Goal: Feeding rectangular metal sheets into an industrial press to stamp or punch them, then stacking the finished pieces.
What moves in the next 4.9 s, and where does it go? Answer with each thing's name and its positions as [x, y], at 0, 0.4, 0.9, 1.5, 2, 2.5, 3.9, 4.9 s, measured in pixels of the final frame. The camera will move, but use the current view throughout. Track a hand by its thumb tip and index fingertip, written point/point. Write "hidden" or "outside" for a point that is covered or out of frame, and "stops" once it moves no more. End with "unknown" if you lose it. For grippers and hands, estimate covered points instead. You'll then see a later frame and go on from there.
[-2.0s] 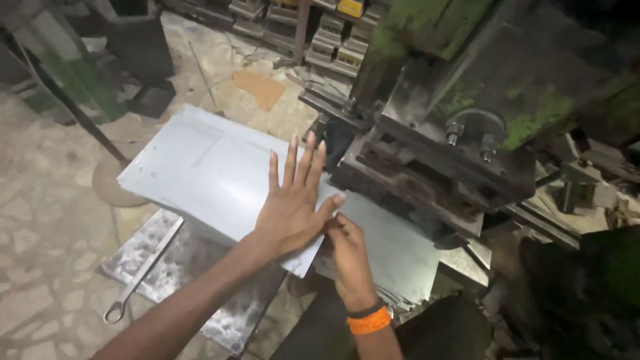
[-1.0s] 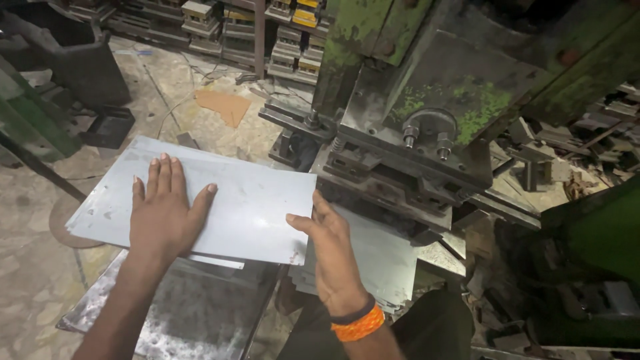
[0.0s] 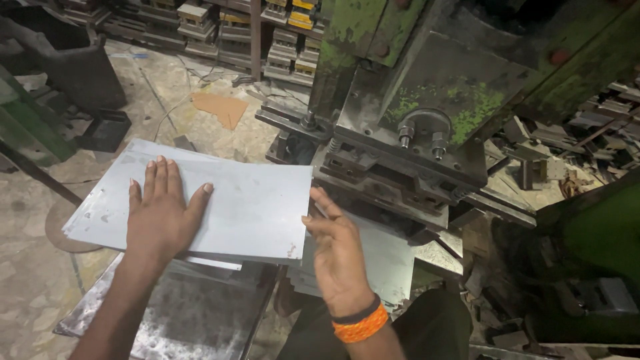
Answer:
grey rectangular metal sheet: [225, 208] [240, 218] [348, 252] [418, 221] [410, 206] [407, 173] [409, 173] [362, 247]
grey rectangular metal sheet: hidden hidden [158, 197] [158, 197] [158, 197] [158, 197] [158, 197] [174, 212]
left hand: [204, 188]/[167, 164] [227, 189]/[191, 169] [211, 199]/[205, 176] [344, 226]/[337, 237] [316, 235]/[334, 241] [331, 258]/[340, 255] [350, 261]/[356, 262] [230, 210]/[185, 179]
right hand: [311, 225]/[309, 193] [309, 230]/[333, 200] [415, 268]/[413, 249] [395, 257]/[398, 266] [390, 230]/[388, 234] [387, 181]/[381, 181] [388, 186]/[379, 190] [345, 261]/[333, 272]

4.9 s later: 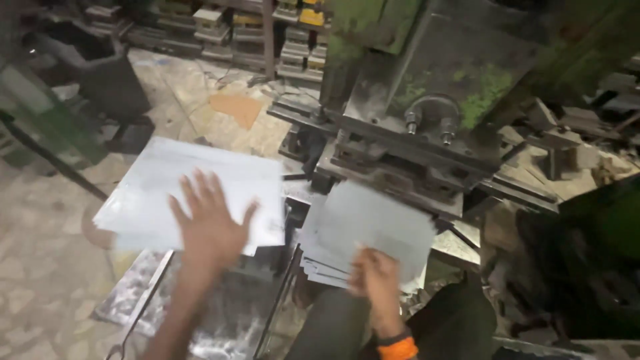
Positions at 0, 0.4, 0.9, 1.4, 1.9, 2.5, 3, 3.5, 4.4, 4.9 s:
grey rectangular metal sheet: [378, 228] [359, 244] [359, 244] [359, 244] [359, 244] [359, 244] [359, 244] [359, 244] [359, 244] hidden
grey rectangular metal sheet: [200, 202] [316, 222] [369, 247] [388, 207] [394, 198] [393, 165] [400, 164] [404, 165] [386, 214] [368, 240]
grey rectangular metal sheet: hidden [193, 196] [193, 196] [193, 196] [193, 196] [193, 196] [193, 196] [193, 196] [193, 196] [211, 208]
left hand: [252, 198]/[210, 168] [261, 209]/[233, 178] [358, 284]/[365, 275] [317, 266]/[326, 242] [348, 302]/[360, 280] [367, 304]/[382, 290] [371, 308]/[387, 292] [380, 304]/[397, 291] [279, 184]/[273, 147] [285, 206]/[250, 175]
right hand: [363, 247]/[352, 259] [375, 252]/[369, 237] [407, 278]/[400, 266] [388, 243]/[398, 251] [393, 230]/[399, 235] [395, 169]/[393, 170] [401, 174]/[393, 184] [402, 178]/[393, 183] [381, 246]/[374, 259] [298, 242]/[294, 229]

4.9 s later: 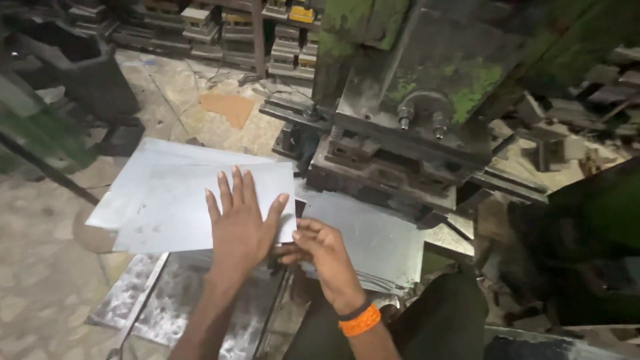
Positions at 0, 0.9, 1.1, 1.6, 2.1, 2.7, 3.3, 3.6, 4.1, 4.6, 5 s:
grey rectangular metal sheet: [208, 207] [352, 244] [360, 231] [376, 188] [382, 178] [384, 159] [390, 159] [389, 161] [381, 167] [368, 203] [370, 247]
grey rectangular metal sheet: hidden [207, 207] [207, 207] [207, 207] [207, 207] [207, 207] [207, 207] [207, 207] [207, 207] [207, 207] [238, 221]
left hand: [282, 200]/[246, 171] [305, 250]/[302, 244] [324, 235]/[325, 236] [330, 249]/[344, 247] [337, 259]/[349, 255] [347, 262]/[353, 260] [360, 269]/[366, 267] [361, 268]/[367, 267] [367, 269]/[373, 269] [215, 162]/[217, 144] [250, 216]/[213, 182]
right hand: [296, 234]/[291, 223] [421, 254]/[418, 248] [391, 273]/[387, 249] [399, 218]/[407, 217] [381, 197]/[382, 202] [390, 169]/[384, 167] [393, 167]/[385, 175] [391, 171]/[383, 178] [386, 173]/[380, 177] [374, 232]/[364, 251] [286, 251]/[282, 242]

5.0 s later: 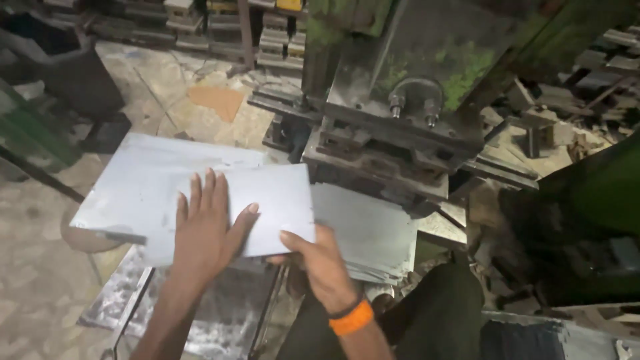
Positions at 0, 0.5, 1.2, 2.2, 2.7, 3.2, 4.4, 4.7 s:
grey rectangular metal sheet: [235, 213] [342, 207] [370, 184] [378, 151] [375, 151] [368, 160] [340, 225] [340, 225]
grey rectangular metal sheet: [150, 185] [150, 185] [150, 185] [150, 185] [150, 185] [150, 185] [299, 195] [353, 195]
left hand: [247, 208]/[208, 176] [303, 220]/[303, 207] [305, 203]/[327, 203] [336, 232]/[345, 229] [346, 227]/[353, 226] [353, 228]/[361, 228] [245, 205]/[240, 197] [317, 209]/[319, 205]
right hand: [285, 239]/[280, 231] [387, 242]/[389, 235] [381, 198]/[383, 208] [383, 160]/[375, 166] [380, 161]/[371, 168] [377, 163]/[371, 167] [373, 230]/[365, 223] [384, 225]/[390, 231]

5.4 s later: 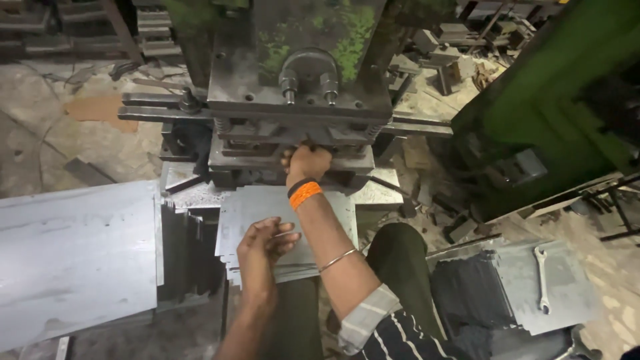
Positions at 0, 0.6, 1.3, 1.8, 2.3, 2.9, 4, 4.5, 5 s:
grey rectangular metal sheet: [297, 135] [295, 138] [285, 148] [290, 177] [255, 236] stops
grey rectangular metal sheet: [72, 258] [72, 258] [72, 258] [72, 258] [117, 273] [284, 206] [290, 135] [285, 147] [285, 156]
left hand: [267, 229]/[277, 220] [279, 225]/[287, 225] [277, 227]/[285, 222] [143, 211]/[134, 201] [155, 231]/[93, 203] [250, 256]/[238, 242] [269, 243]/[280, 234] [271, 234]/[282, 230] [273, 242]/[280, 239]
right hand: [309, 144]/[299, 147] [305, 147]/[296, 157] [297, 149]/[292, 157] [302, 201]/[301, 214] [198, 284]/[195, 292] [332, 230]/[338, 222] [300, 141]/[292, 153] [297, 155]/[289, 162] [295, 158]/[291, 155]

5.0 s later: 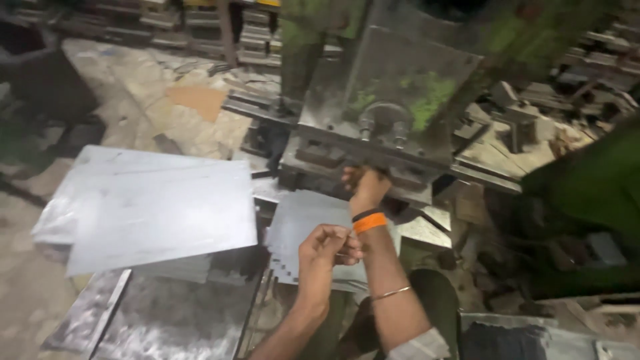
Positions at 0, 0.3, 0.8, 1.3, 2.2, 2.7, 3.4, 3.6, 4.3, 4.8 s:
grey rectangular metal sheet: [358, 165] [358, 189] [337, 226] [337, 226] [337, 226] [337, 226] [337, 226] [337, 226] hidden hidden
grey rectangular metal sheet: [165, 213] [165, 213] [227, 220] [335, 221] [377, 154] [370, 158] [360, 161] [360, 168] [312, 293] [312, 293]
grey rectangular metal sheet: hidden hidden [137, 202] [137, 202] [137, 202] [137, 202] [137, 202] [137, 202] [159, 216] [288, 223]
left hand: [338, 235]/[344, 235] [194, 173]/[175, 148] [247, 226]/[212, 191] [285, 231]/[277, 212] [318, 234]/[333, 235] [318, 233]/[332, 234] [317, 223]/[326, 222] [320, 227]/[325, 227] [235, 209]/[197, 179] [231, 250]/[236, 234]
right hand: [366, 170]/[363, 166] [361, 208]/[353, 219] [297, 240]/[293, 228] [374, 245]/[375, 237] [381, 162]/[371, 169] [370, 168]/[361, 173] [362, 167]/[356, 177] [363, 173]/[370, 172] [273, 251]/[267, 249] [374, 234]/[364, 231]

